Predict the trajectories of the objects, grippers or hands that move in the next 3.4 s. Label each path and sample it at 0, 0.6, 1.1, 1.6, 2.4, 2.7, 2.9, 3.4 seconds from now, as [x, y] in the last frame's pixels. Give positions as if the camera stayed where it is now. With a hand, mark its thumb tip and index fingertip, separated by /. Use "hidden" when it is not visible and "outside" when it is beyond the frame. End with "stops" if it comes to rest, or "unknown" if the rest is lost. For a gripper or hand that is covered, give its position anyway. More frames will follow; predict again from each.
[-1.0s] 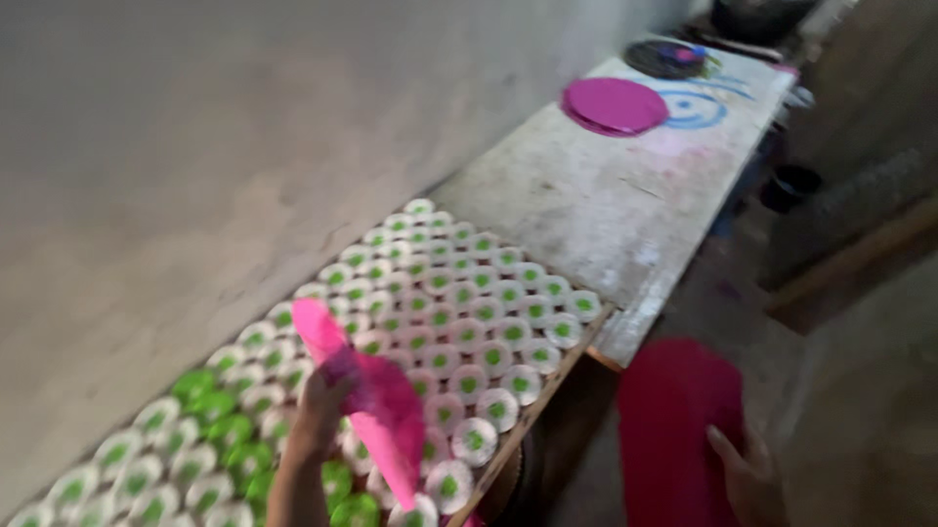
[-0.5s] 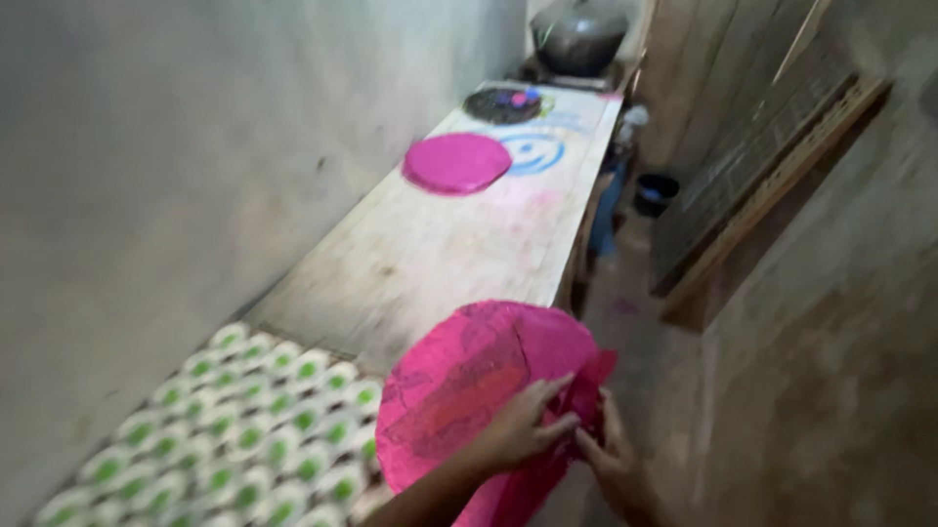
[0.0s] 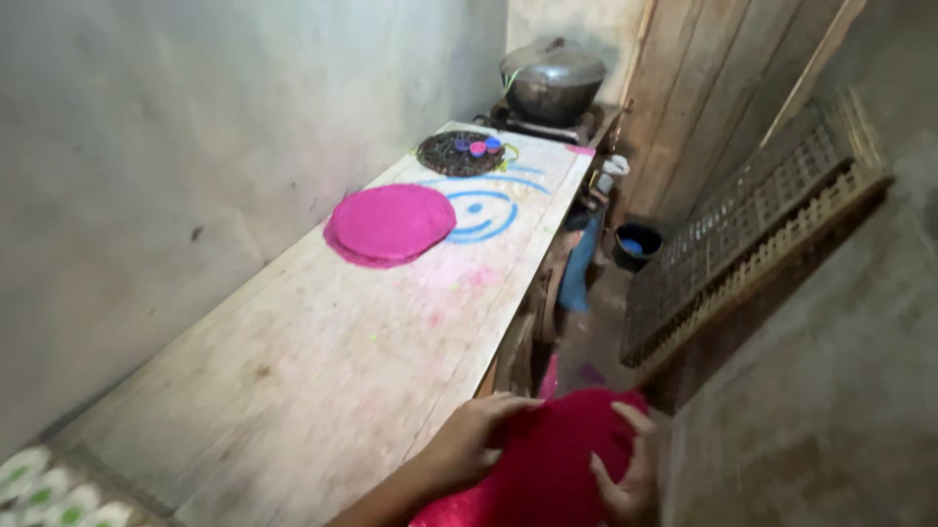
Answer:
round pink plastic sheet: [545, 465] [597, 239] [578, 112] [563, 52] [523, 52] [537, 23] stops
left hand: [509, 445]/[544, 407] [592, 252]/[615, 228] [473, 227]/[459, 214] [434, 242]/[419, 234] [483, 239]/[473, 236] [492, 266]/[483, 266] [489, 269]/[478, 271] [497, 260]/[486, 259]
right hand: [595, 446]/[620, 404] [627, 305]/[616, 289] [572, 243]/[552, 246] [521, 193]/[511, 185] [443, 174]/[436, 159] [474, 175]/[468, 158] [501, 181]/[494, 168] [555, 180]/[562, 184]

